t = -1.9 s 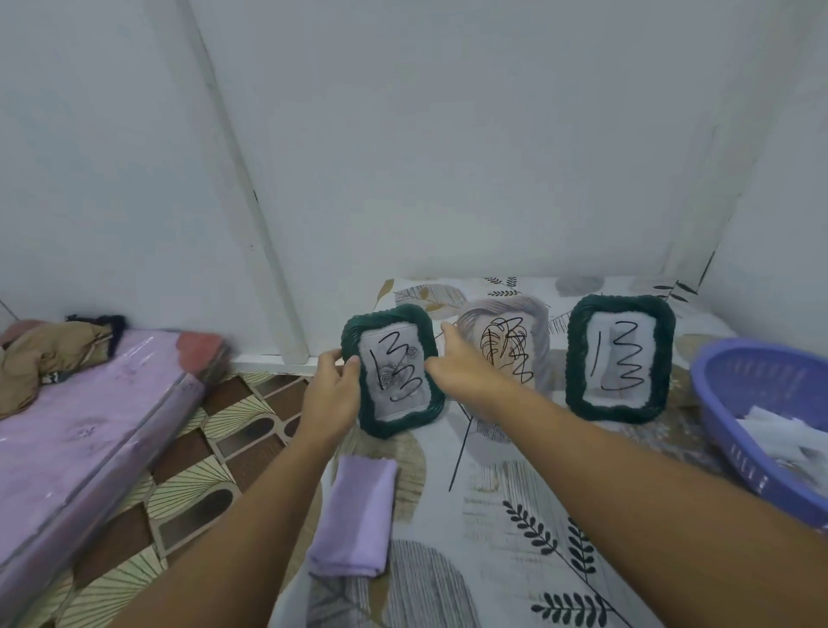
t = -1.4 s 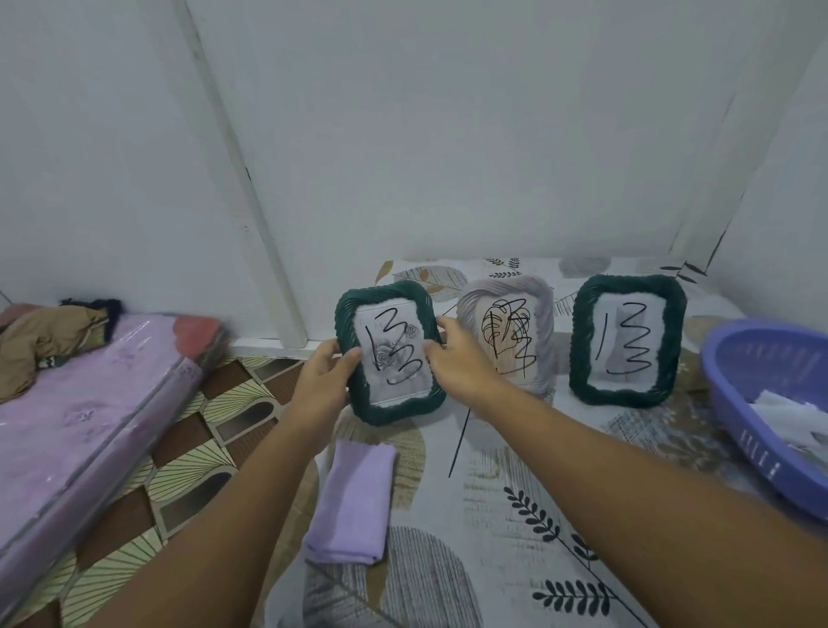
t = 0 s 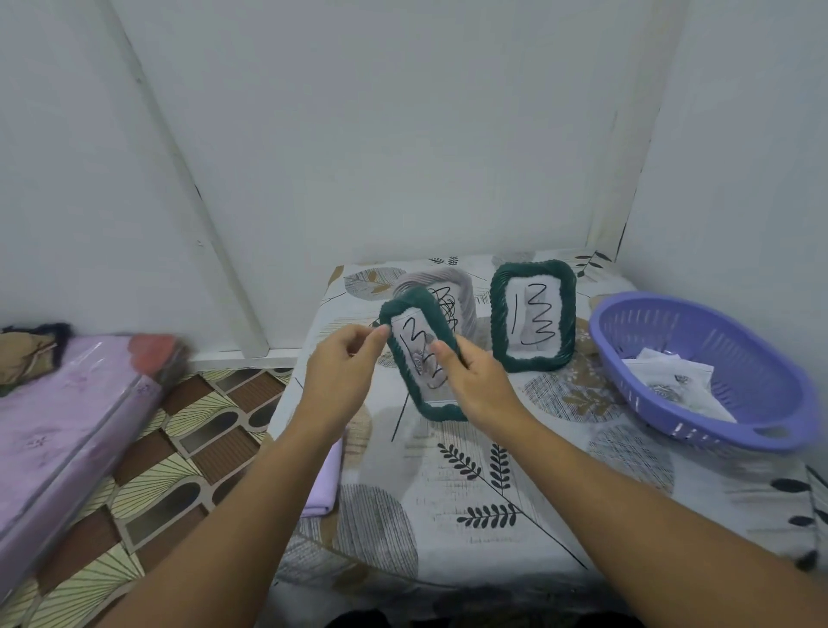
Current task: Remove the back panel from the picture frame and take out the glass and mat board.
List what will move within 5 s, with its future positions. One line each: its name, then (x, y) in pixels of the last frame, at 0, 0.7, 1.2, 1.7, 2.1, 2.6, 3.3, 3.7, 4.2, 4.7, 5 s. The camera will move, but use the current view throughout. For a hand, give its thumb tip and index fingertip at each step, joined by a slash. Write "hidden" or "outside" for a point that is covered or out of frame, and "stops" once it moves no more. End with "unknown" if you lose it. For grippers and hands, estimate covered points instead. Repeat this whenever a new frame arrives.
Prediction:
green picture frame: (424, 355) (413, 391) (434, 430) (442, 445) stops
brown cardboard back panel: hidden (416, 391) (434, 430) (441, 444) stops
left hand: (383, 322)/(385, 333) (361, 356)/(372, 368) (390, 386)/(390, 388) (390, 406)/(392, 412) (405, 395)/(400, 398) (401, 395)/(400, 399) (390, 395)/(395, 397) (390, 396)/(395, 397) (391, 419)/(388, 427) (422, 495)/(415, 469) (419, 502)/(413, 478)
right hand: (436, 338)/(428, 354) (437, 367)/(444, 332) (455, 402)/(459, 396) (459, 422)/(480, 403) (463, 385)/(472, 391) (459, 387)/(475, 395) (468, 385)/(475, 395) (470, 387)/(472, 396) (475, 408)/(480, 411) (475, 464)/(476, 452) (477, 487)/(480, 466)

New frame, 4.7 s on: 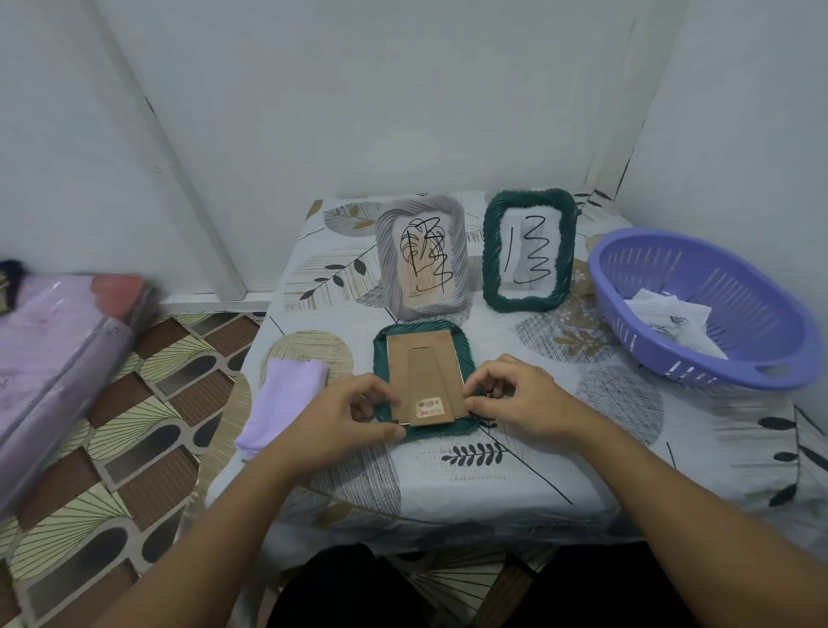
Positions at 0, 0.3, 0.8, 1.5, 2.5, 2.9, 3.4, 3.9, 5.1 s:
left hand: (406, 434)/(399, 408) (403, 441)/(397, 417) (401, 440)/(401, 426) (380, 386)/(370, 379) (381, 386)/(371, 381) (385, 369)/(371, 376) (380, 377)/(369, 385) stops
right hand: (462, 403)/(463, 391) (463, 426)/(467, 405) (466, 422)/(464, 405) (471, 421)/(471, 409) (468, 422)/(456, 416) (471, 378)/(464, 366) (407, 360)/(429, 343) (405, 382)/(435, 348) (404, 380)/(424, 347)

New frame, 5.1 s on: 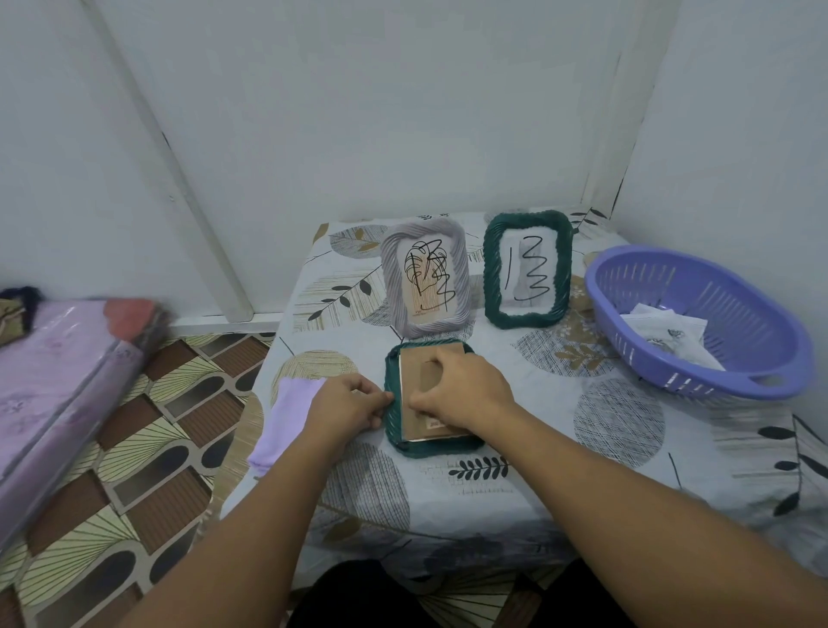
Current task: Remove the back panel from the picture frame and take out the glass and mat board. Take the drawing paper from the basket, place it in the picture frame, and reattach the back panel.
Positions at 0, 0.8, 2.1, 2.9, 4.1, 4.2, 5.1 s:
green picture frame: (435, 396) (435, 402) (436, 398) (439, 399) (437, 398) (438, 397) (452, 377)
brown cardboard back panel: (436, 391) (436, 371) (519, 382) (535, 390) stops
white mat sheet: hidden (452, 414) (452, 414) (451, 397) (444, 396) (444, 397) (455, 364)
left hand: (390, 395)/(378, 402) (392, 352)/(401, 370) (377, 385)/(380, 390) (418, 380)/(389, 390) (426, 395)/(393, 389) (425, 396)/(395, 391) (419, 352)/(411, 359)
right hand: (410, 397)/(429, 364) (411, 365)/(428, 341) (502, 378)/(534, 330) (451, 379)/(461, 360) (449, 392)/(463, 371) (449, 393)/(464, 371) (473, 343)/(473, 358)

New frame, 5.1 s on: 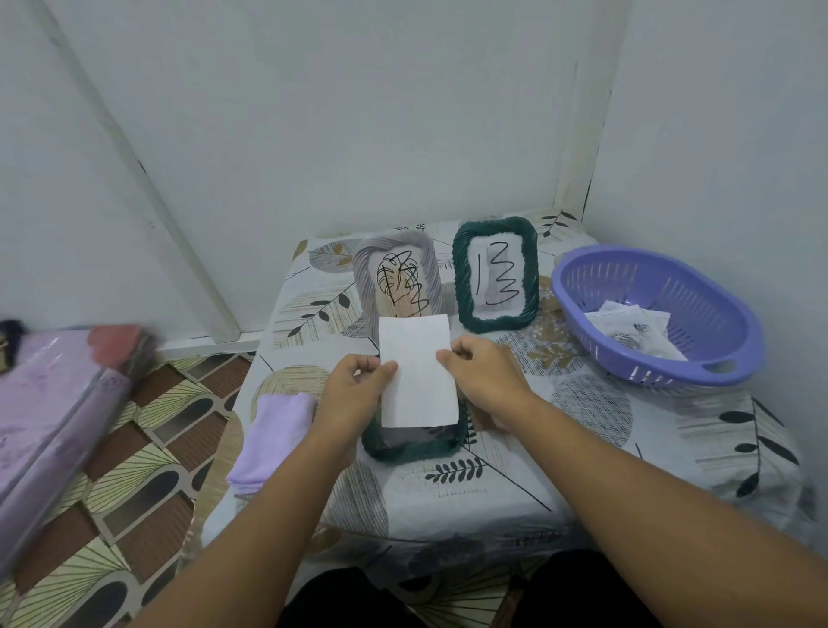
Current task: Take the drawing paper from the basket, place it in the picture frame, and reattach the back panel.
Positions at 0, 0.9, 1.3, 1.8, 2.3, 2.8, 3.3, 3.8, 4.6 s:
white mat sheet: (418, 370) (541, 352) (584, 359) (580, 365) (583, 371) stops
drawing paper with gray sketch: (635, 333) (635, 333) (635, 333) (635, 333) (635, 333) (626, 336) (626, 322) (618, 302) (457, 299)
purple plastic basket: (656, 317) (664, 308) (673, 304) (663, 309) (655, 315) stops
left hand: (391, 361)/(384, 368) (514, 352)/(518, 358) (560, 359)/(558, 361) (568, 356)/(555, 359) (578, 296)/(569, 323) (582, 308)/(563, 327) (582, 307)/(565, 326) (586, 293)/(546, 290) (440, 272)/(447, 296)
right hand: (443, 349)/(445, 364) (617, 346)/(620, 352) (622, 340)/(627, 348) (615, 354)/(612, 354) (655, 319)/(653, 321) (661, 350)/(667, 313) (680, 333)/(665, 330) (682, 304)/(667, 310) (482, 296)/(481, 300)

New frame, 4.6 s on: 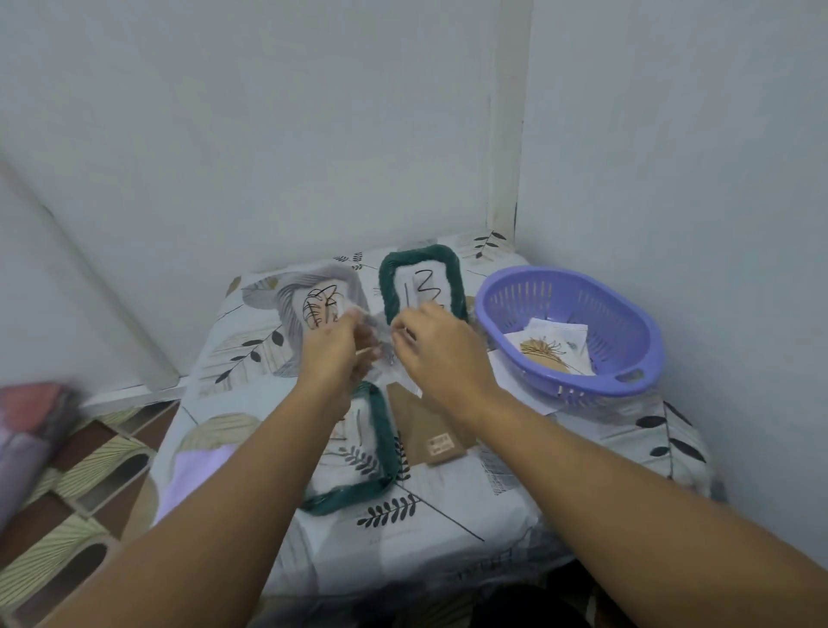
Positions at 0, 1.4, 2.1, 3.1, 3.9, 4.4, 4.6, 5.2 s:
brown cardboard back panel: (428, 422) (428, 422) (428, 422) (419, 420) (429, 415) (416, 378) (370, 400) (328, 415)
drawing paper with gray sketch: (375, 334) (314, 444) (309, 450) (303, 462) stops
left hand: (357, 308)/(367, 331) (319, 420)/(304, 421) (321, 429)/(316, 421) (291, 422)/(294, 423) (289, 429)/(290, 425) (289, 430)/(290, 426) (290, 424)/(290, 424) (297, 416)/(305, 432)
right hand: (398, 330)/(399, 333) (360, 423)/(373, 410) (358, 427)/(365, 403) (384, 384)/(389, 384) (388, 428)/(438, 379) (385, 365)/(432, 317) (342, 385)/(393, 333) (338, 375)/(364, 353)

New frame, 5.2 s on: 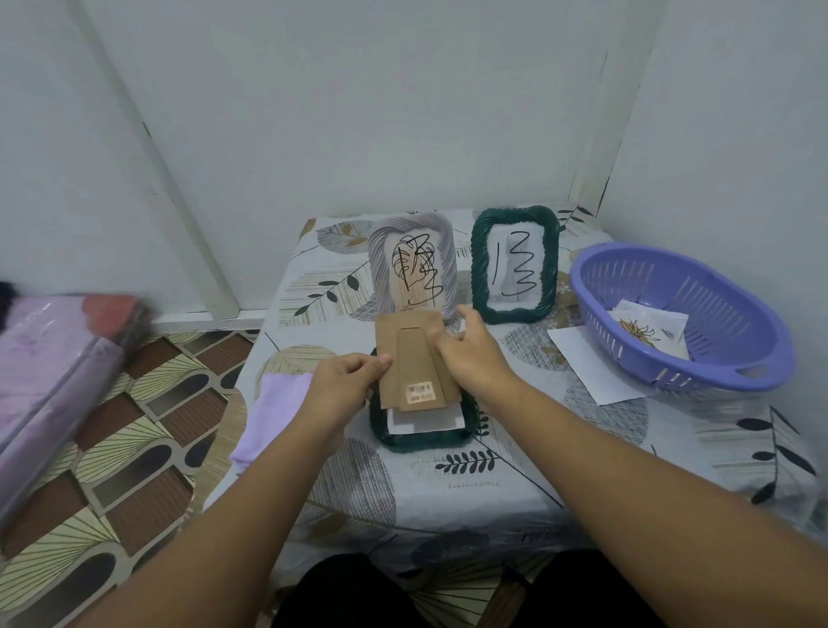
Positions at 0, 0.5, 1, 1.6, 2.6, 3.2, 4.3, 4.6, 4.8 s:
brown cardboard back panel: (417, 360) (420, 382) (423, 392) stops
left hand: (386, 356)/(390, 373) (395, 375)/(384, 390) (401, 390)/(380, 391) (404, 390)/(388, 386) (397, 361)/(380, 354) (398, 363)/(376, 347) (398, 364)/(376, 358) stops
right hand: (430, 322)/(452, 307) (436, 359)/(441, 351) (440, 369)/(445, 359) (440, 376)/(444, 354) (438, 366)/(452, 343) (438, 367)/(452, 343) (440, 367)/(452, 343) (437, 369)/(449, 344) (434, 371)/(447, 345)

